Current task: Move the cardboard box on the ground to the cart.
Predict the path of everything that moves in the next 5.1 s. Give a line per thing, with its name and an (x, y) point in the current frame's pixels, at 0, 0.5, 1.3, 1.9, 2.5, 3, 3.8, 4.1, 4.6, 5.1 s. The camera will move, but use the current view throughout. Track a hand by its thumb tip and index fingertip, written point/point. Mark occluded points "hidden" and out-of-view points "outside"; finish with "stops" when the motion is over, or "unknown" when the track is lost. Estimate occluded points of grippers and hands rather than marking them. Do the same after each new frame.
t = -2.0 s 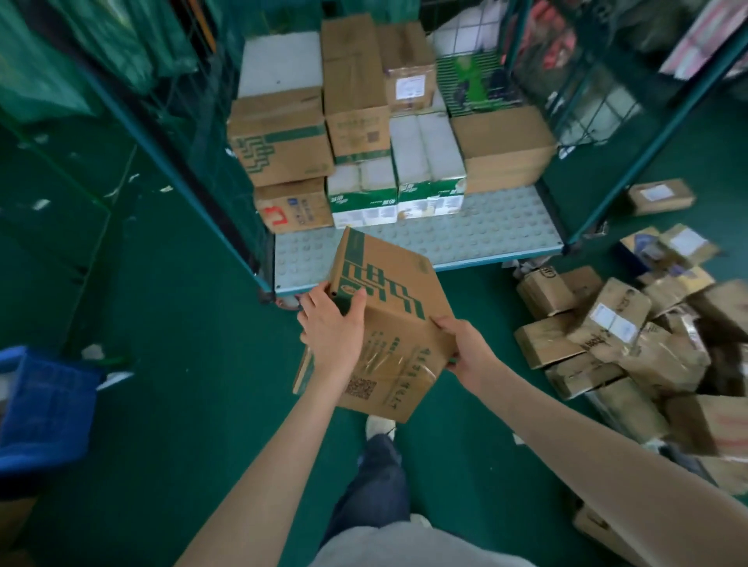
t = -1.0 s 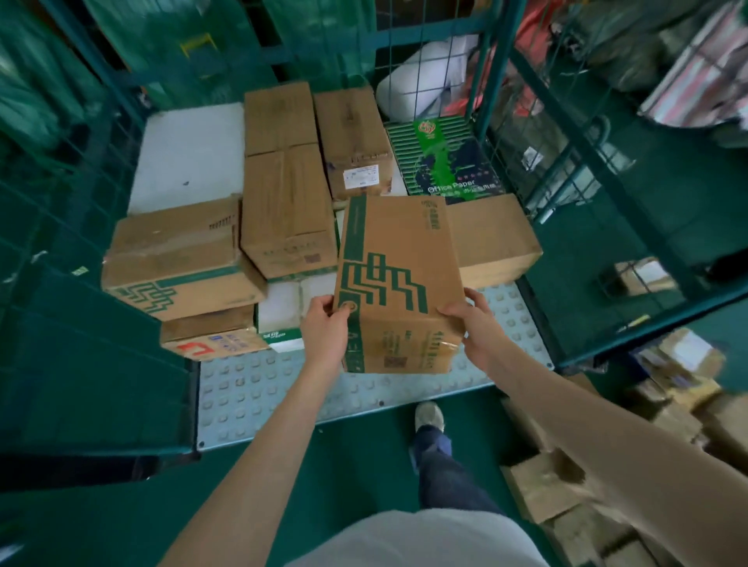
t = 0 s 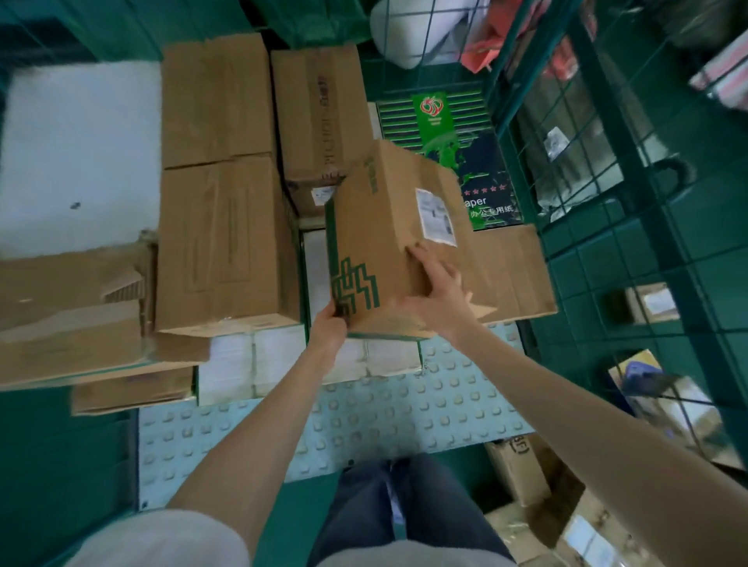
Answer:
brown box with green print and white label: (400, 240) (370, 269) (335, 237) (342, 262) stops
left hand: (338, 325)/(347, 303) (335, 332)/(339, 339) (296, 319)/(304, 321) (206, 424)/(219, 408) outside outside outside outside outside outside
right hand: (391, 304)/(406, 247) (386, 345)/(369, 299) (375, 308)/(394, 273) (326, 354)/(330, 347) outside outside outside outside outside outside

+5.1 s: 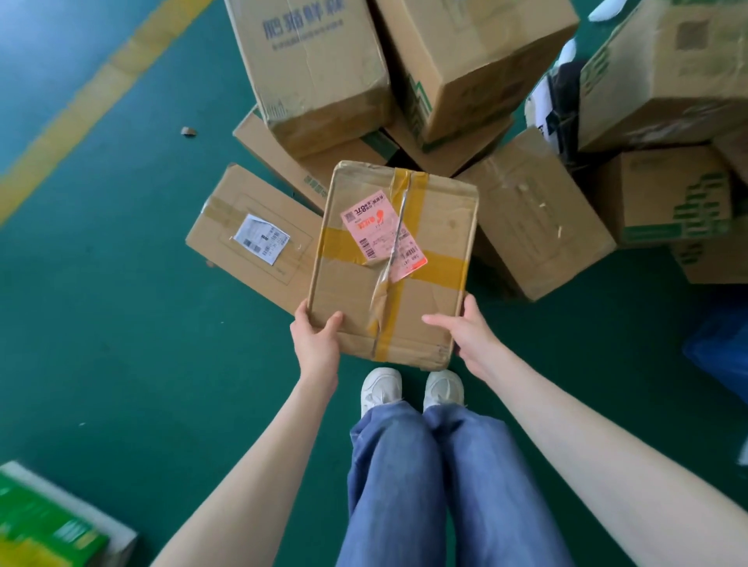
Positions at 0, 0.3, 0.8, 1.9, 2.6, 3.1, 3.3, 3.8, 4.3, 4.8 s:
box with yellow tape and pink label: (393, 264) (417, 242) (587, 261) hidden hidden hidden hidden hidden hidden outside
left hand: (339, 310)/(309, 298) (340, 313)/(308, 296) (355, 302)/(339, 235) outside outside outside outside outside outside outside
right hand: (422, 319)/(443, 295) (469, 322)/(496, 272) (647, 463)/(705, 370) outside outside unknown

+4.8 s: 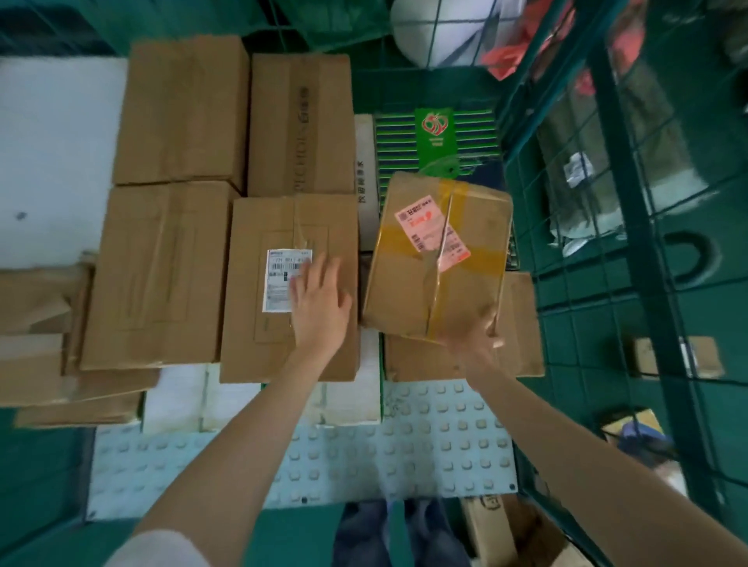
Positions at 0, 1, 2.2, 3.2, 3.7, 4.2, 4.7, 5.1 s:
box with yellow tape and pink label: (438, 257) (408, 112) (406, 143) stops
left hand: (343, 289)/(334, 256) (333, 288)/(313, 260) (166, 520)/(186, 489) outside outside outside unknown
right hand: (444, 336)/(496, 308) (444, 157)/(465, 153) (291, 444)/(299, 428) outside outside outside outside outside

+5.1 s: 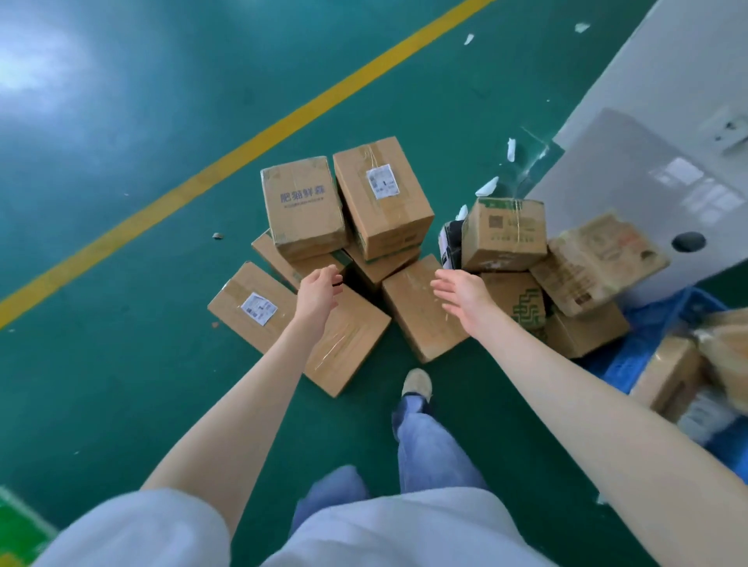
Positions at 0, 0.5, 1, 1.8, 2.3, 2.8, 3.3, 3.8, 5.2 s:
brown box with white label and QR code: (382, 195) (382, 195) (381, 191) (401, 191) (355, 263) (249, 544) outside outside hidden
left hand: (328, 267)/(336, 270) (370, 217)/(355, 221) (376, 221)/(364, 221) (381, 193)/(362, 200) (346, 293)/(324, 307) outside outside outside unknown
right hand: (438, 274)/(434, 275) (449, 205)/(456, 206) (412, 211)/(428, 205) (428, 196)/(448, 193) (395, 258)/(412, 236) (276, 514)/(276, 458) outside outside unknown

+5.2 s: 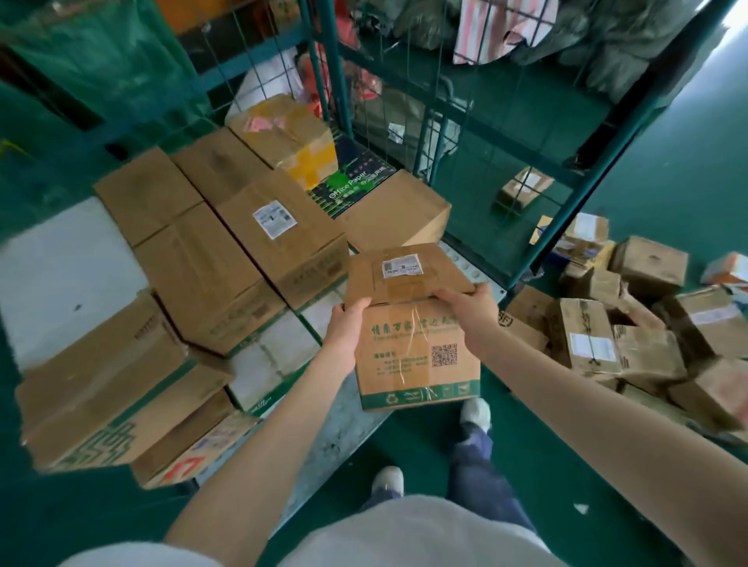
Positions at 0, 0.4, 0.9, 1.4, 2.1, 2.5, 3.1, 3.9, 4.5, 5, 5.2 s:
brown box with white label and QR code: (413, 325) (444, 269) (419, 215) (375, 180) (334, 181) (331, 178) (339, 169) stops
left hand: (366, 296)/(361, 307) (412, 234)/(408, 248) (395, 194)/(393, 201) (365, 186)/(358, 173) (342, 205)/(330, 209) (337, 213)/(333, 229) (317, 276)/(319, 274) outside outside outside unknown
right hand: (432, 285)/(458, 288) (463, 211)/(485, 213) (434, 161)/(453, 157) (409, 159)/(417, 147) (374, 187)/(380, 175) (374, 176)/(377, 175) (342, 206)/(345, 214) outside outside unknown

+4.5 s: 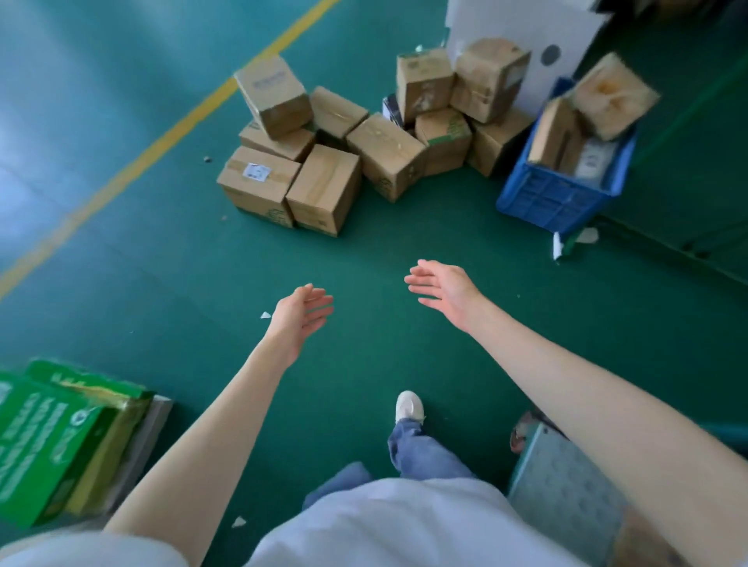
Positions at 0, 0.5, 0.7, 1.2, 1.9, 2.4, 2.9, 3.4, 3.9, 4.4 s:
plain brown box with clear tape: (325, 188) (325, 188) (325, 188) (325, 188) (325, 188) (326, 187) (302, 151) (292, 132) (294, 186) (358, 326)
left hand: (310, 291)/(326, 297) (301, 203)/(313, 208) (289, 169)/(300, 174) (274, 119)/(281, 127) (296, 158)/(285, 175) (316, 194)/(302, 211) (287, 151)/(268, 177) (286, 131)/(274, 170) (308, 189)/(326, 236) (398, 326)/(454, 372)
right hand: (418, 265)/(408, 275) (394, 161)/(388, 172) (375, 128)/(370, 140) (343, 76)/(344, 88) (328, 120)/(338, 119) (330, 160)/(339, 155) (310, 119)/(320, 113) (290, 86)/(291, 82) (269, 136)/(260, 133) (308, 285)/(280, 283)

